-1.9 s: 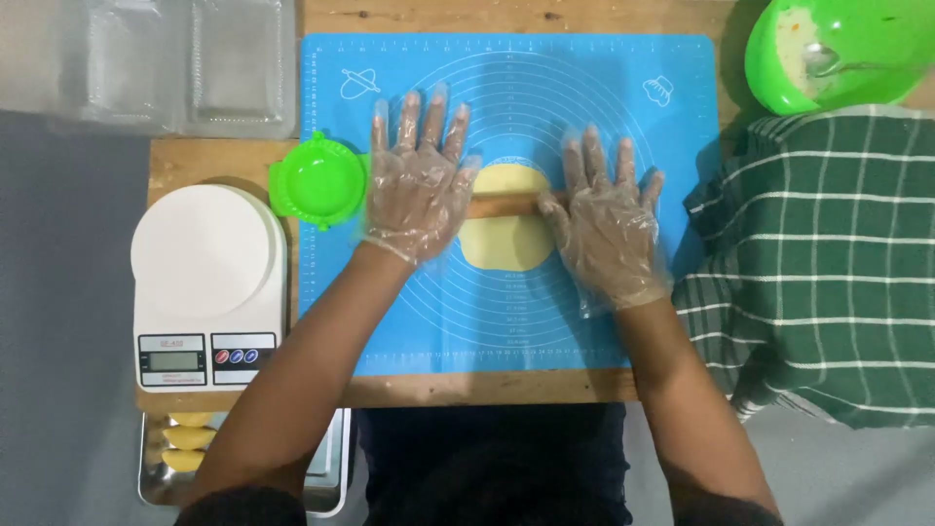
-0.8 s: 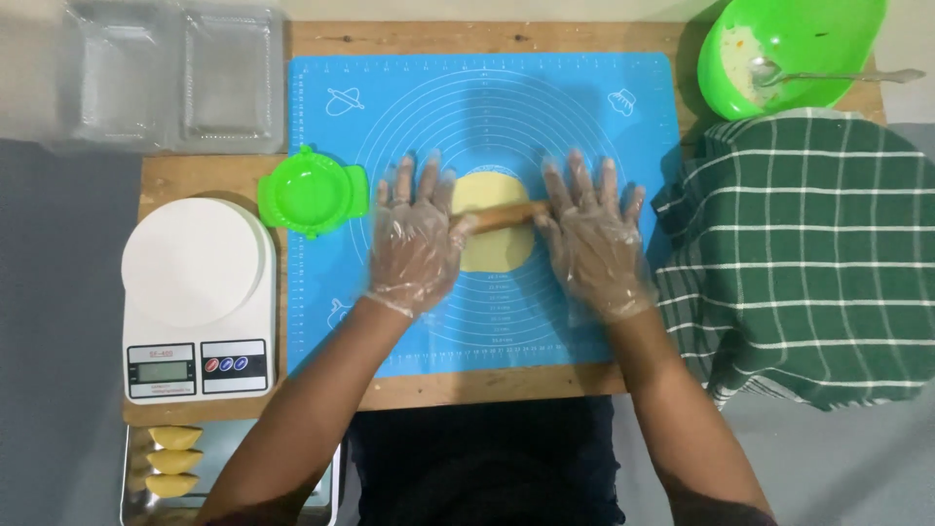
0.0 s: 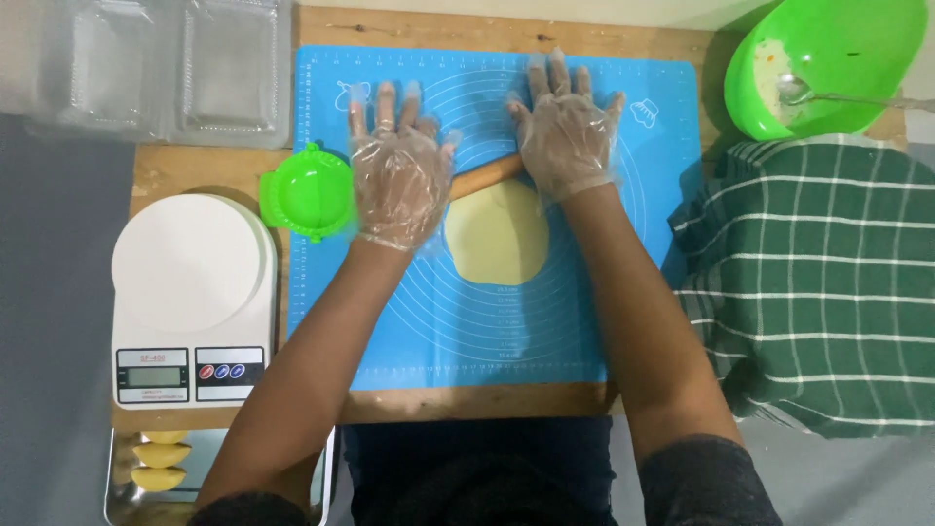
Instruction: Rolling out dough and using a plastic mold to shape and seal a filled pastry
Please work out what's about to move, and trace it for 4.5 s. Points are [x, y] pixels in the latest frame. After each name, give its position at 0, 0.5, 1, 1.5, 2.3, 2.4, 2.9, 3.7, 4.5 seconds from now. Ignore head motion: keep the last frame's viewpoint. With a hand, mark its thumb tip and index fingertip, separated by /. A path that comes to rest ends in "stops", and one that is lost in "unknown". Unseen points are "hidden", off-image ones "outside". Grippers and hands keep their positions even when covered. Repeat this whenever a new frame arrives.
wooden rolling pin: [485, 175] [498, 189] [511, 210] [524, 256] [530, 180] [529, 176] [531, 191] [525, 260] [513, 280]
left hand: [453, 141]/[429, 139] [478, 217]/[451, 183] [481, 244]/[489, 190] [487, 259]/[483, 217] [502, 120]/[494, 74] [500, 118]/[490, 67] [521, 156]/[503, 94] [485, 254]/[478, 220] [451, 300]/[452, 273]
right hand: [515, 100]/[535, 59] [526, 122]/[537, 74] [547, 182]/[559, 136] [549, 304]/[583, 254] [571, 136]/[600, 92] [568, 126]/[597, 80] [570, 161]/[600, 111] [543, 325]/[586, 267] [568, 302]/[570, 258]

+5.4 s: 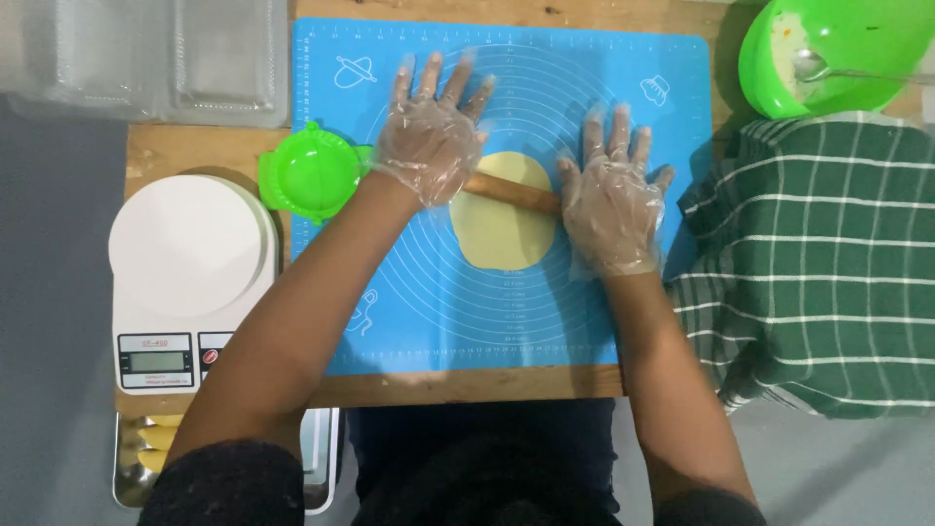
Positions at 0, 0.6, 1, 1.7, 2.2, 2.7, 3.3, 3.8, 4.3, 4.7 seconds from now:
wooden rolling pin: [514, 193] [502, 238] [505, 259] [512, 253] [519, 187] [524, 172] [519, 183] [523, 232] [511, 192] [491, 167]
left hand: [487, 135]/[491, 78] [457, 237]/[457, 180] [449, 276]/[454, 229] [469, 253]/[456, 203] [501, 102]/[479, 42] [527, 59]/outside [511, 99]/[489, 31] [472, 264]/[481, 206] [497, 180]/[465, 134] [482, 147]/[458, 100]
right hand: [562, 158]/[597, 110] [542, 241]/[560, 190] [552, 282]/[556, 230] [561, 271]/[570, 217] [569, 152]/[601, 109] [572, 151]/[613, 109] [560, 161]/[594, 119] [559, 245]/[585, 188] [535, 119]/[555, 74] [496, 71]/[511, 15]

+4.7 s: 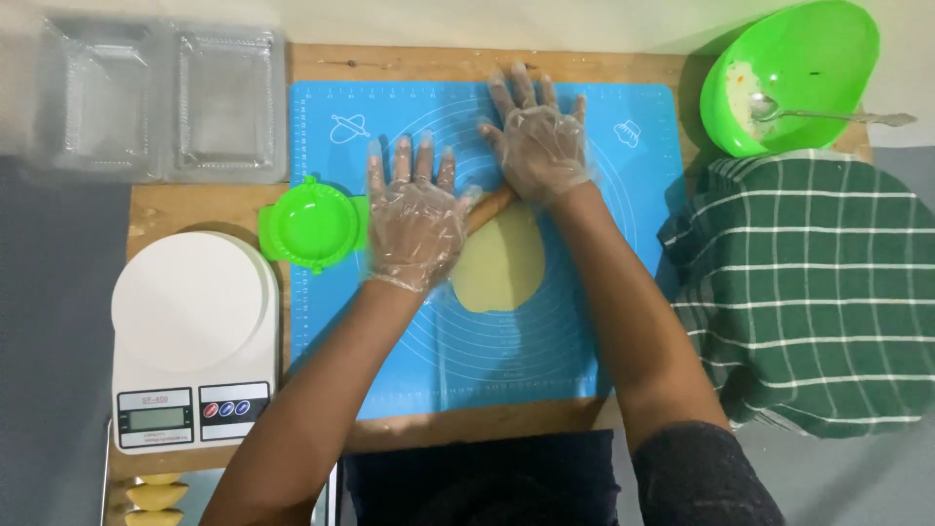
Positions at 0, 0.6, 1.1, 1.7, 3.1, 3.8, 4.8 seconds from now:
wooden rolling pin: [484, 210] [477, 193] [499, 218] [518, 281] [607, 223] [613, 195] [616, 215]
left hand: [474, 193]/[450, 151] [465, 222]/[439, 198] [491, 226]/[464, 178] [484, 263]/[476, 219] [485, 212]/[501, 180] [496, 162]/[488, 179] [527, 208]/[531, 207]
right hand: [483, 124]/[495, 74] [468, 79]/[484, 49] [506, 140]/[509, 95] [555, 276]/[572, 222] [645, 283]/[639, 253] [634, 281]/[630, 245] [525, 281]/[534, 252]

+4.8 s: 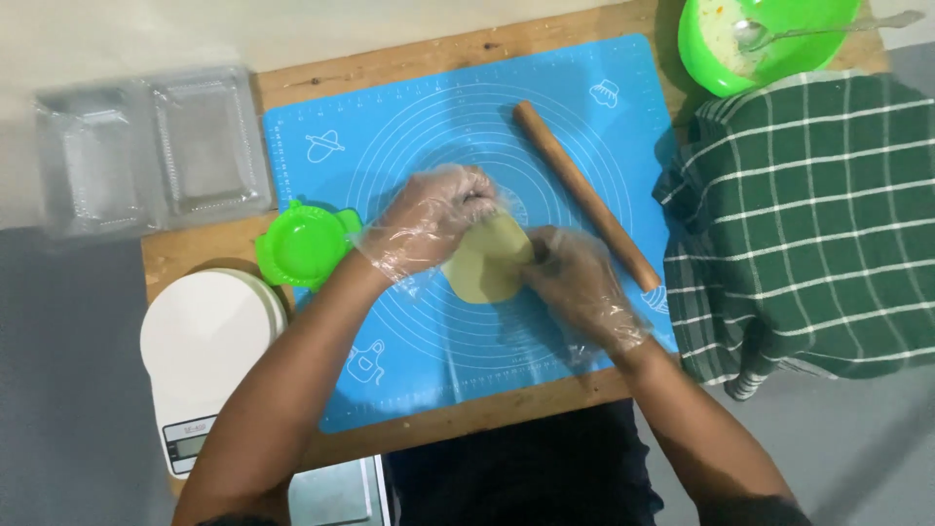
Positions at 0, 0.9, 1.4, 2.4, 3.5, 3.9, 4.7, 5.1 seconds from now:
wooden rolling pin: [587, 196] [587, 196] [587, 196] [569, 183] [519, 236] [513, 264] stops
flat yellow dough piece: [486, 254] [504, 218] [504, 220] [501, 231] [502, 229] [502, 231] stops
left hand: [496, 199]/[501, 196] [481, 196]/[489, 182] [477, 246]/[476, 242] [452, 287]/[447, 275] [476, 212]/[465, 157] [450, 265]/[451, 227] [449, 267]/[451, 240] [475, 255]/[448, 207]
right hand: [513, 268]/[519, 238] [533, 230]/[531, 209] [536, 237]/[540, 235] [589, 243]/[591, 202] [563, 246]/[594, 194] [557, 304]/[580, 241] [576, 272]/[572, 244] [555, 269]/[573, 223]

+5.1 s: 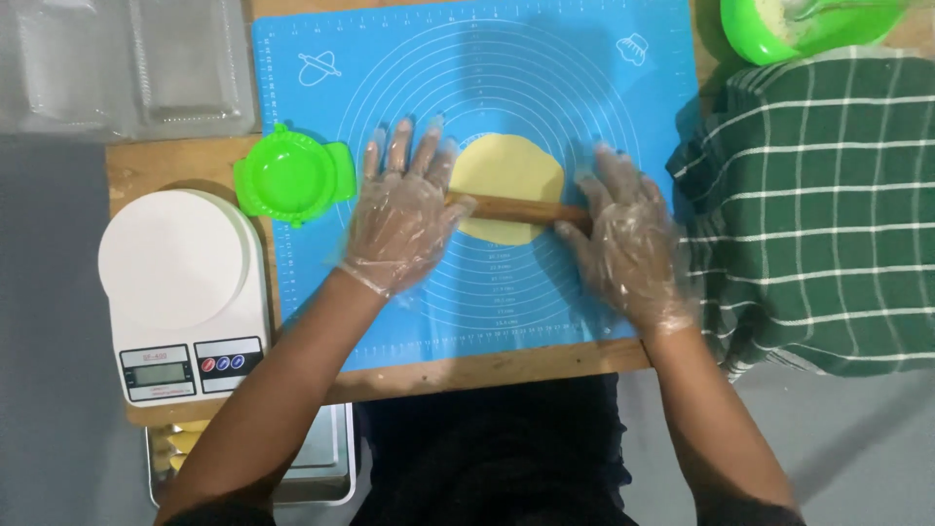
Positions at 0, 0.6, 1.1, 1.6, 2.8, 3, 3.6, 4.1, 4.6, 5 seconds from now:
wooden rolling pin: [517, 210] [507, 250] [509, 211] [507, 236] [508, 238] [504, 198] [514, 177] [515, 204] [511, 229] [505, 226]
left hand: [472, 205]/[449, 149] [439, 251]/[442, 221] [470, 198]/[445, 147] [462, 237]/[448, 184] [453, 239]/[451, 218] [448, 216]/[442, 189] [484, 175]/[477, 121] [476, 206]/[493, 173] [458, 226]/[461, 197] [464, 239]/[449, 190]
right hand: [555, 231]/[581, 182] [561, 302]/[573, 242] [564, 203]/[584, 156] [565, 254]/[582, 200] [568, 241]/[585, 187] [565, 172]/[579, 124] [555, 147]/[561, 95] [561, 226]/[582, 164] [541, 284]/[574, 220] [563, 245]/[574, 193]

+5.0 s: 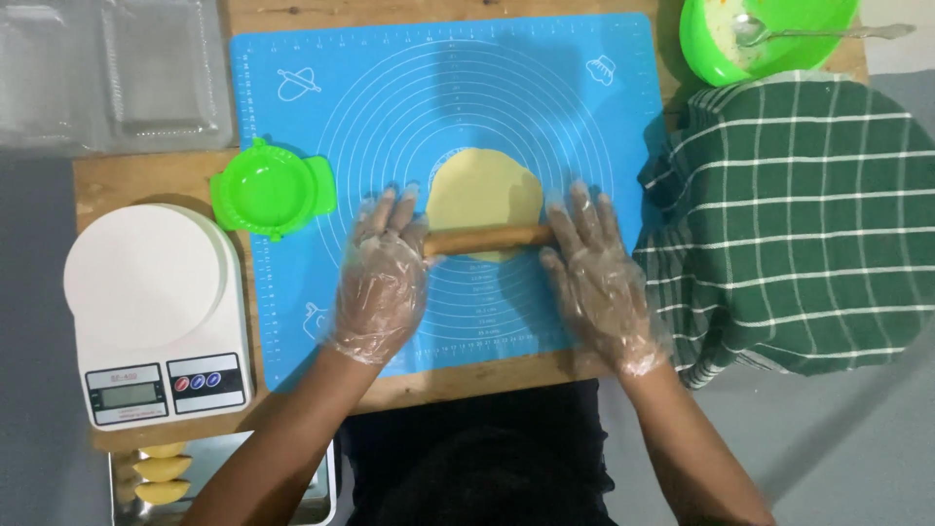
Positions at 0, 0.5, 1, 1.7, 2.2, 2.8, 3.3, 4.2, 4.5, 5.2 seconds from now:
wooden rolling pin: [486, 240] [471, 188] [468, 175] [474, 227] [479, 253] [505, 188] [497, 157] [510, 194] [517, 215] [505, 144]
left hand: [447, 252]/[431, 205] [414, 142]/[388, 93] [426, 115]/[412, 58] [435, 230]/[411, 173] [448, 268]/[431, 218] [470, 156]/[449, 111] [455, 97]/[433, 45] [500, 192]/[471, 137] [482, 214]/[478, 163] [456, 95]/[438, 38]
right hand: [543, 257]/[552, 207] [513, 134]/[526, 88] [509, 126]/[538, 78] [517, 231]/[531, 176] [523, 277]/[536, 221] [553, 157]/[575, 112] [532, 89]/[559, 39] [548, 180]/[574, 123] [547, 241]/[587, 191] [535, 74]/[559, 22]

